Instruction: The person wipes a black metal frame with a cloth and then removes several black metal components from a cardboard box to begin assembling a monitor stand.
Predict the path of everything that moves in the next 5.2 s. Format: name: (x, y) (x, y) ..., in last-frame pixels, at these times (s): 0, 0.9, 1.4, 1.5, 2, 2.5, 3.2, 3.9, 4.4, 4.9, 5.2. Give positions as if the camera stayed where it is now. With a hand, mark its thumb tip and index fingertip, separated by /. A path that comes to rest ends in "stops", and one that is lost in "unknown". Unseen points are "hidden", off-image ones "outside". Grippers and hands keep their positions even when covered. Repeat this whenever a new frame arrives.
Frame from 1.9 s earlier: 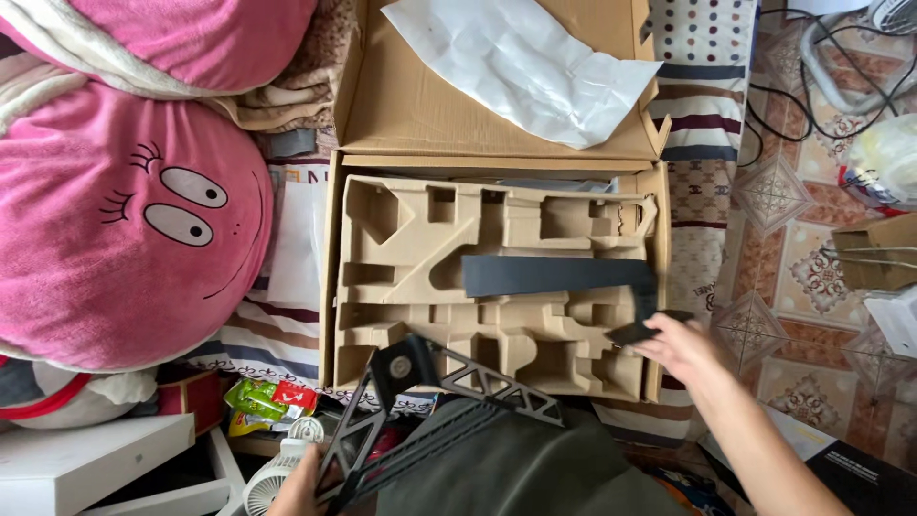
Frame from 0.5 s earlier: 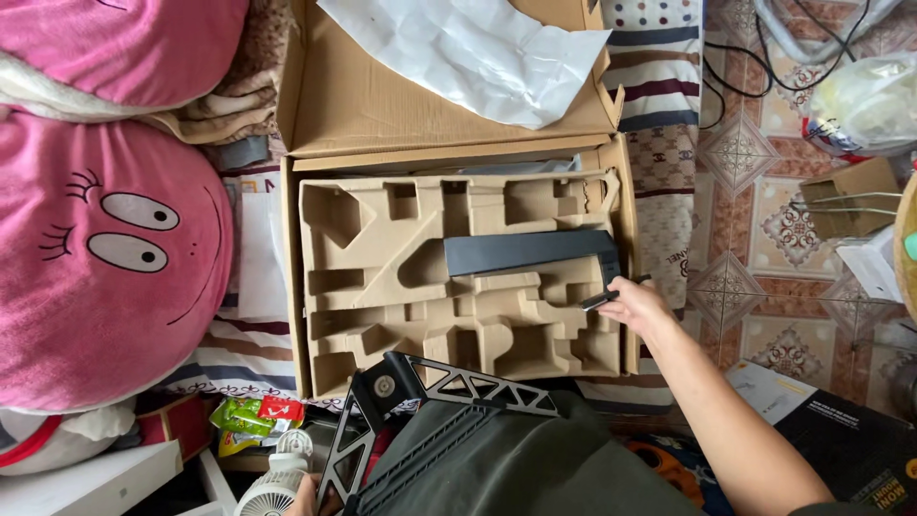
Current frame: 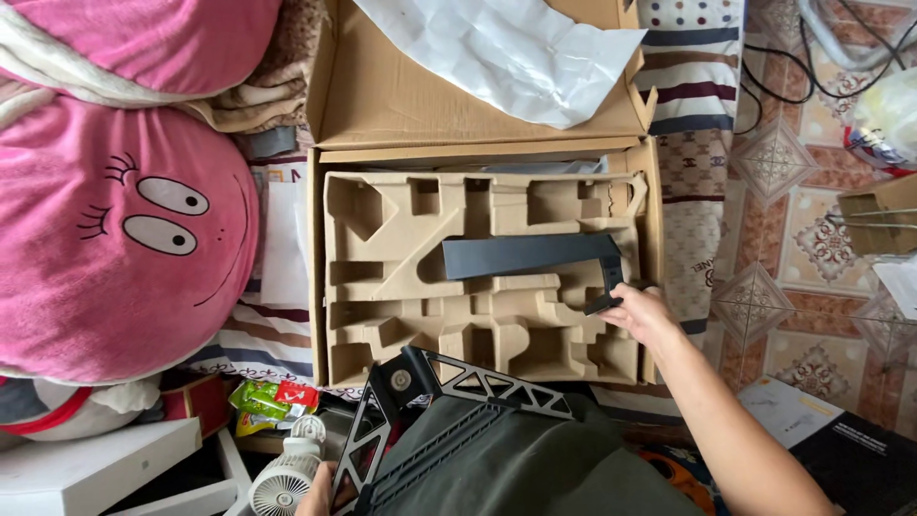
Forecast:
black monitor stand column with mounting plate: (537, 252) (536, 252) (536, 253) (536, 255) (540, 255) (553, 259) (559, 359) (567, 365) (540, 351) (508, 374) (504, 387)
black V-shaped lattice metal stand base: (408, 397) (416, 400) (416, 393) (421, 385) (434, 337) (437, 336) (533, 406) stops
left hand: (355, 500)/(350, 485) (359, 515)/(360, 483) (360, 493)/(361, 475) (381, 494)/(372, 454) (374, 412)/(364, 378) (407, 372)/(387, 329) (560, 378)/(554, 314) (590, 403)/(574, 334) (561, 382)/(548, 325) (578, 359)/(532, 343) (560, 344)/(524, 320)
right hand: (611, 292)/(610, 293) (611, 295)/(608, 296) (609, 299)/(610, 294) (610, 299)/(610, 296) (611, 297)/(623, 291) (626, 310)/(640, 315) (801, 404)/(714, 362) (702, 427)/(631, 399) (778, 334)/(656, 331) (628, 413)/(690, 206) (602, 421)/(677, 210)

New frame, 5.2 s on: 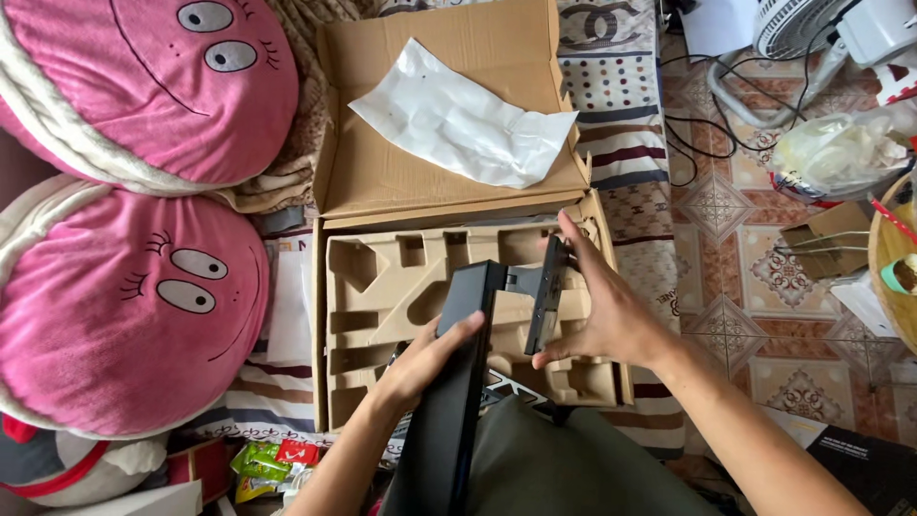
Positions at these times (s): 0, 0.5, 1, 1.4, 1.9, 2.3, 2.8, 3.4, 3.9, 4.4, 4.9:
black monitor stand column with mounting plate: (458, 358) (441, 378) (420, 400) (410, 403) (449, 387) (447, 385) (403, 405) (521, 361) (634, 288) (685, 335) (677, 341)
left hand: (491, 313)/(478, 317) (470, 350)/(467, 349) (453, 334)/(466, 371) (450, 330)/(467, 375) (479, 418)/(470, 392) (457, 439)/(461, 412) (389, 468)/(399, 401) (500, 395)/(486, 338) (463, 364)/(453, 333) (661, 338)/(648, 307) (692, 370)/(660, 322)
right hand: (534, 377)/(561, 215) (519, 399)/(586, 260) (499, 364)/(545, 246) (519, 362)/(549, 261) (531, 389)/(549, 225) (540, 406)/(539, 237) (577, 364)/(535, 402) (580, 406)/(554, 339) (652, 317)/(670, 291) (690, 376)/(730, 341) (685, 369)/(689, 334)

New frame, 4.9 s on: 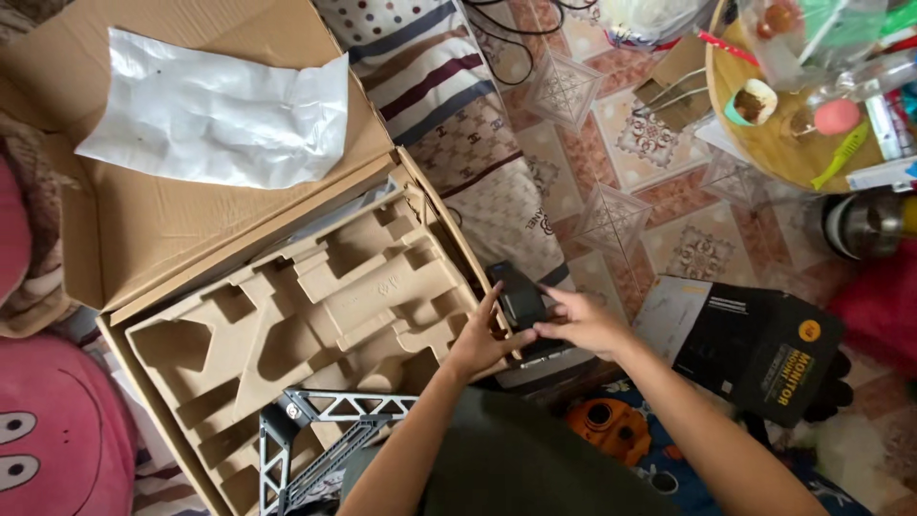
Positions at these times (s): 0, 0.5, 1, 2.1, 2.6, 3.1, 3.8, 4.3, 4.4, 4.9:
black monitor stand column with mounting plate: (520, 301) (517, 286) (534, 261) (541, 227) (541, 251) (556, 234) (570, 233) (570, 238) (574, 242) (608, 272)
left hand: (535, 335)/(502, 283) (518, 307)/(497, 268) (540, 278)/(513, 244) (583, 219)/(540, 215) (542, 269)/(522, 239) (547, 257)/(524, 229) (560, 249)/(549, 223) (564, 250)/(558, 227) (571, 259)/(567, 228) (637, 298)/(641, 239)
right hand: (532, 331)/(534, 282) (511, 307)/(530, 300) (537, 281)/(553, 258) (566, 237)/(578, 213) (537, 277)/(547, 276) (552, 265)/(547, 255) (561, 265)/(560, 258) (573, 268)/(576, 257) (575, 273)/(599, 269) (670, 286)/(619, 249)

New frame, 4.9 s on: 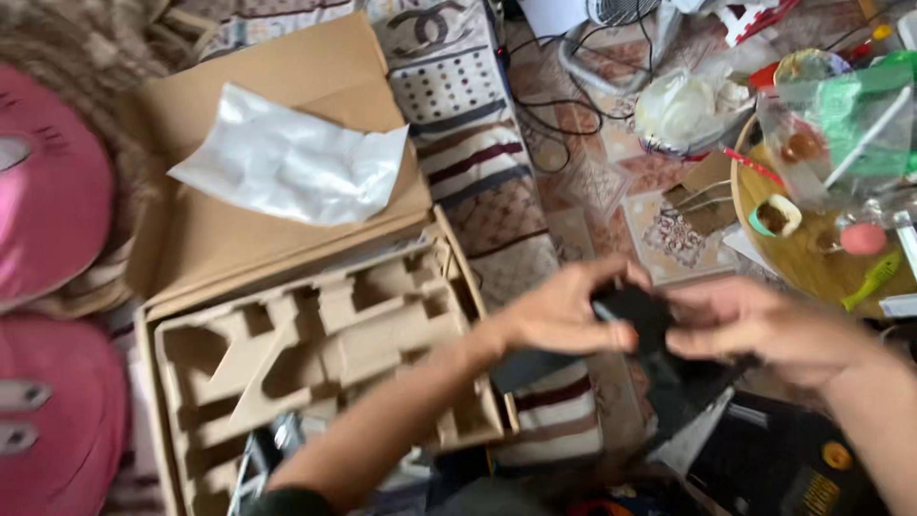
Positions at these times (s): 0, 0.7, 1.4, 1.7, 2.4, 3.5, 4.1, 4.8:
black monitor stand column with mounting plate: (609, 327) (403, 497) outside outside outside (216, 491) (307, 462) (269, 456)
left hand: (628, 343)/(643, 300) (376, 391)/(447, 491) (188, 448)/(283, 486) (181, 461)/(280, 487) outside (193, 502)/(305, 453) (261, 444)/(353, 448) (160, 495)/(308, 460)
right hand: (670, 351)/(625, 313) (445, 180)/(431, 231) (155, 319)/(162, 272) (100, 358)/(101, 310) outside (204, 507)/(211, 433) (277, 305)/(265, 277) (279, 273)/(264, 256)

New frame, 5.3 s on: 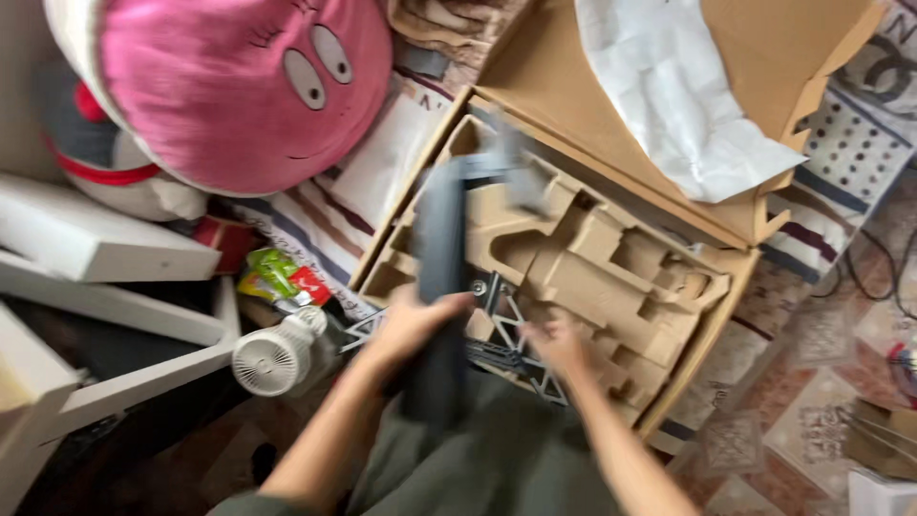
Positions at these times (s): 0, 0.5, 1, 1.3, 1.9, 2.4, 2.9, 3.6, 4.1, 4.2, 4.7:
black monitor stand column with mounting plate: (441, 280) (285, 329) (313, 309) (335, 306) (319, 318) (310, 313) (324, 309) (327, 319) (333, 325) (336, 321) (384, 285)
black V-shaped lattice metal stand base: (484, 305) (480, 289) (700, 295) (712, 313) (546, 289) (504, 295) (506, 299) (602, 274) (635, 338) (627, 344) (582, 329)
left hand: (490, 298)/(442, 288) (299, 327)/(304, 329) (330, 313)/(327, 316) (354, 313)/(349, 320) (342, 321)/(335, 325) (333, 323)/(322, 322) (348, 325)/(333, 333) (354, 337)/(337, 339) (358, 336)/(346, 339) (363, 334)/(348, 335) (411, 296)/(389, 296)
right hand: (538, 327)/(554, 308) (492, 306)/(518, 301) (696, 310)/(715, 318) (701, 334)/(733, 340) (565, 307)/(577, 315) (513, 315)/(528, 338) (508, 327)/(528, 314) (628, 297)/(619, 308) (616, 373)/(585, 380) (612, 378)/(582, 387) (574, 374)/(545, 380)

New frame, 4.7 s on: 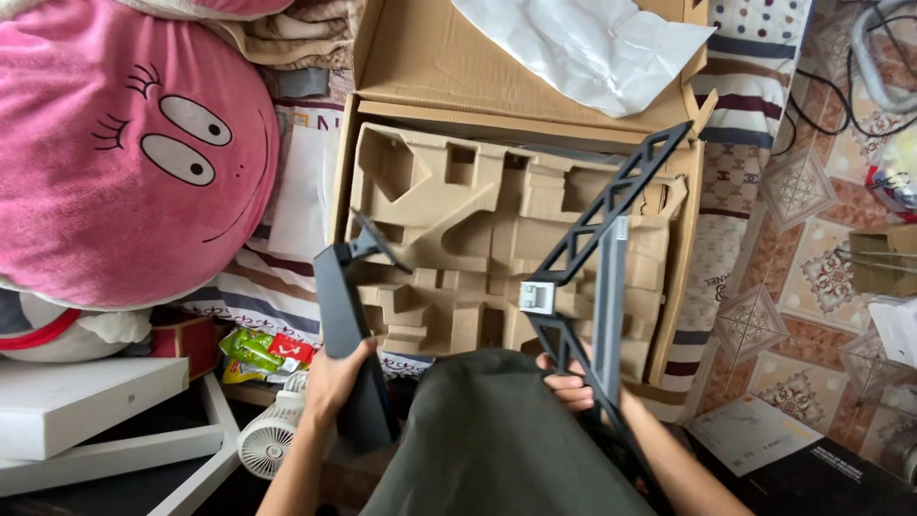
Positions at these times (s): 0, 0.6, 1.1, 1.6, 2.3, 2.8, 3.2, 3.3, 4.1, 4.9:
black monitor stand column with mounting plate: (348, 337) (381, 260) (383, 252) (387, 256) (386, 254) (386, 261) (386, 261) (386, 261) (382, 259) (382, 253)
black V-shaped lattice metal stand base: (559, 298) (514, 287) (517, 284) (506, 293) (572, 271) (621, 279) (564, 283) (565, 282) (648, 301) (663, 325)
left hand: (376, 340)/(359, 344) (400, 266)/(390, 265) (404, 257)/(389, 263) (402, 259)/(386, 263) (413, 305)/(365, 288) (420, 398)/(394, 383) (419, 401)/(400, 393) (417, 401)/(396, 393) (388, 289)/(348, 288) (405, 264)/(375, 269)
right hand: (569, 344)/(542, 364) (521, 346)/(495, 342) (549, 326)/(515, 346) (493, 352)/(503, 344) (565, 358)/(554, 364) (656, 370)/(650, 346) (627, 358)/(628, 364) (622, 357)/(621, 363) (643, 389)/(641, 372) (646, 409)/(644, 400)

